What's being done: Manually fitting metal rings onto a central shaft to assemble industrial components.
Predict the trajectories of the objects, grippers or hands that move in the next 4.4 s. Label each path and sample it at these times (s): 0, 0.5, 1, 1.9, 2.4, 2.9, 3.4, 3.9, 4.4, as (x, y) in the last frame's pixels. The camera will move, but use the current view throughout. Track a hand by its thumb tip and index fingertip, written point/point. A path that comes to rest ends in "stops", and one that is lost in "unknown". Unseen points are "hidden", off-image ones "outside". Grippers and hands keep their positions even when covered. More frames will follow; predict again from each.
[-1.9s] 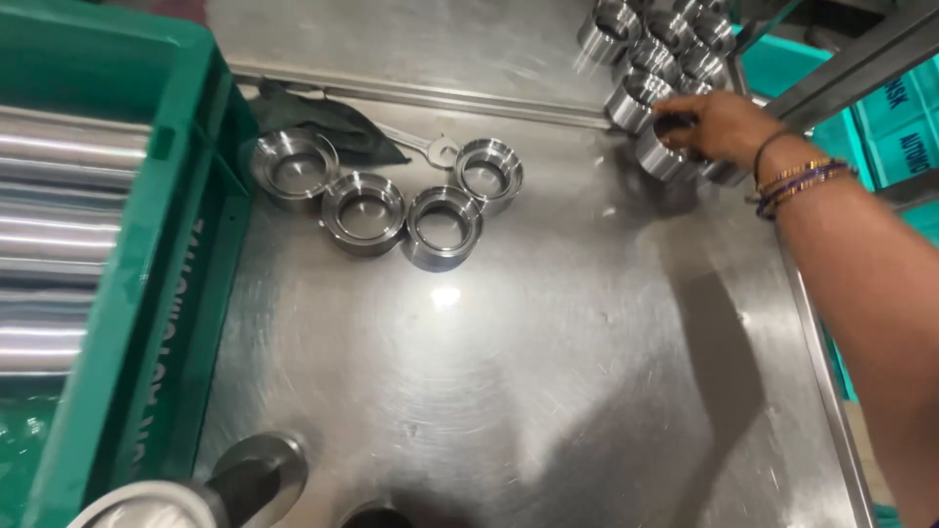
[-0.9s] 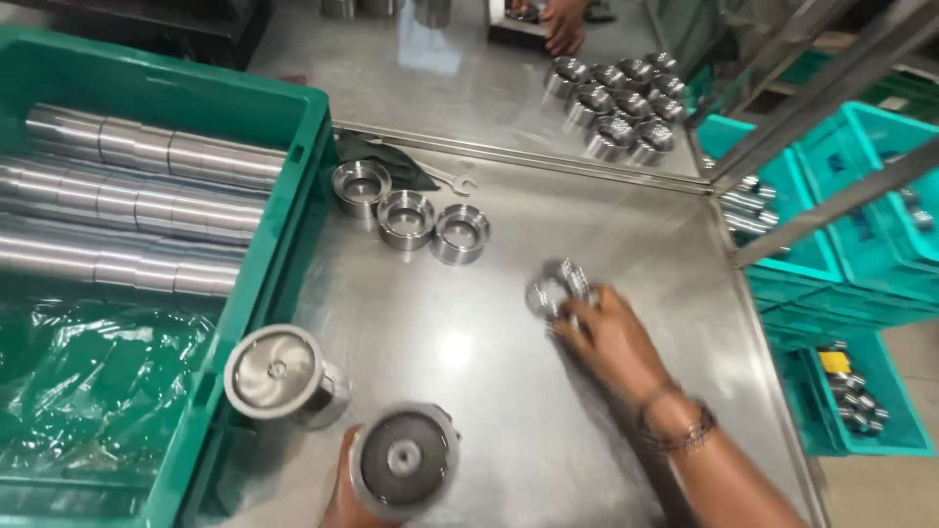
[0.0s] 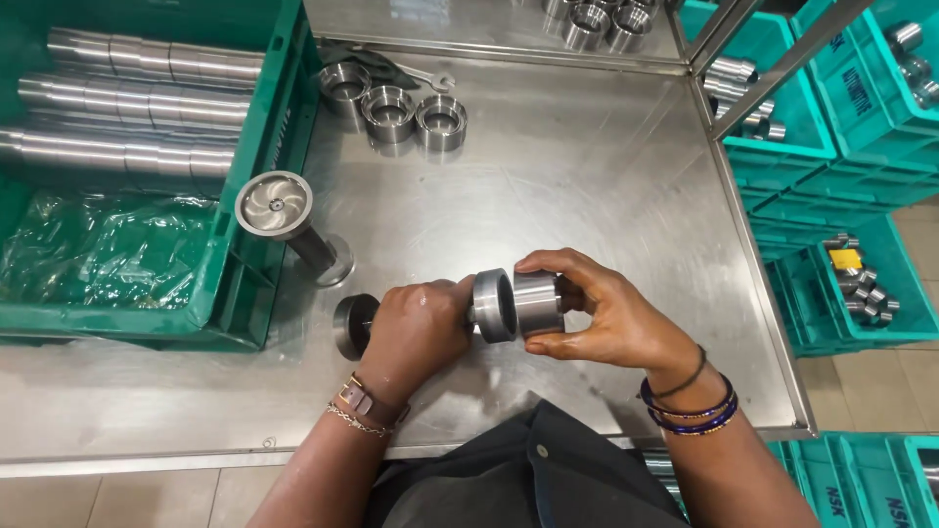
double-ended steel plug gauge: (425, 317) (426, 320) (435, 324) (429, 328) (429, 327) (443, 322) (380, 280) (377, 283) (361, 279)
machined steel ring: (538, 304) (524, 314) (533, 324) (536, 322) (529, 328) (544, 333) (530, 321) (514, 325) (588, 193)
left hand: (462, 314)/(472, 295) (468, 323)/(481, 297) (475, 322)/(489, 295) (470, 327)/(481, 300) (471, 333)/(488, 300) (482, 322)/(500, 290) (382, 242)/(369, 230) (364, 246)/(351, 240) (415, 265)/(400, 253)
right hand: (530, 352)/(519, 273) (512, 357)/(504, 279) (526, 365)/(511, 285) (526, 369)/(512, 295) (514, 377)/(499, 300) (521, 374)/(514, 289) (515, 349)/(517, 272) (487, 360)/(493, 275) (547, 216)/(558, 165)

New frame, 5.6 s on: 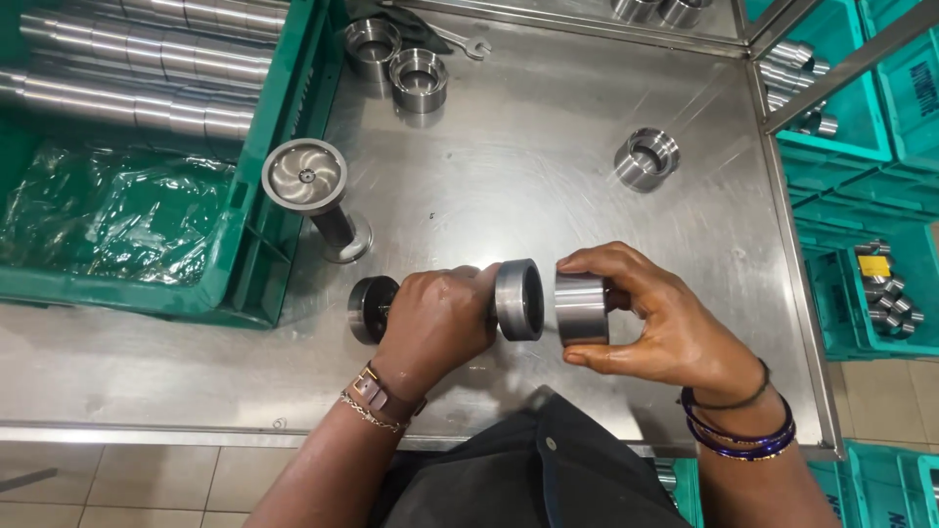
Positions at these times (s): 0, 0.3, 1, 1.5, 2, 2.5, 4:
double-ended steel plug gauge: (445, 305) (444, 310) (445, 303) (417, 275) (394, 268) (413, 278) (455, 312)
machined steel ring: (581, 308) (557, 309) (678, 309) (551, 309) (596, 266) (654, 204) (654, 204)
machined steel ring: (418, 82) (418, 82) (418, 82) (418, 82) (418, 82) (418, 82) (560, 315)
left hand: (484, 306)/(496, 283) (495, 311)/(510, 279) (494, 303)/(493, 278) (395, 227)/(391, 221) (411, 238)/(398, 226) (458, 272)/(447, 237) (499, 318)/(510, 291)
right hand: (570, 359)/(563, 269) (546, 367)/(537, 277) (610, 370)/(629, 266) (531, 358)/(541, 264) (576, 293)/(591, 221) (456, 193)/(462, 107) (552, 367)/(545, 276)

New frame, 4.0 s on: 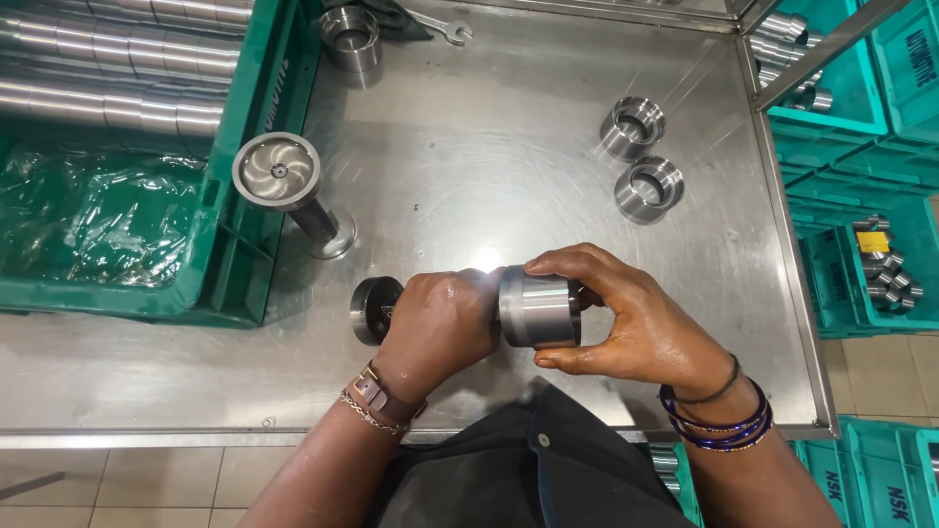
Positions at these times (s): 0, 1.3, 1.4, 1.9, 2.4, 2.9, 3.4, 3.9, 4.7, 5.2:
double-ended steel plug gauge: (443, 309) (410, 278) (397, 278) (354, 250) (374, 299) (432, 310) (443, 321) (443, 319) (413, 287) (398, 285)
machined steel ring: (550, 309) (541, 313) (536, 293) (576, 97) (580, 118) stops
machined steel ring: (349, 37) (349, 37) (349, 37) (349, 37) (379, 77) (549, 284) (567, 313) (542, 316) (547, 317) (559, 278)
left hand: (488, 314)/(498, 286) (394, 234)/(382, 226) (387, 243)/(377, 234) (397, 313)/(388, 302) (420, 294)/(415, 275) (494, 321)/(487, 283) (485, 323)/(484, 314) (496, 324)/(498, 303) (395, 238)/(386, 233) (403, 251)/(393, 242)
right hand: (540, 364)/(530, 271) (518, 358)/(531, 264) (521, 334)/(526, 248) (496, 133)/(510, 93) (382, 141)/(382, 83) (539, 317)/(545, 244) (555, 372)/(551, 281) (516, 371)/(521, 282) (523, 368)/(529, 275) (538, 315)/(554, 236)

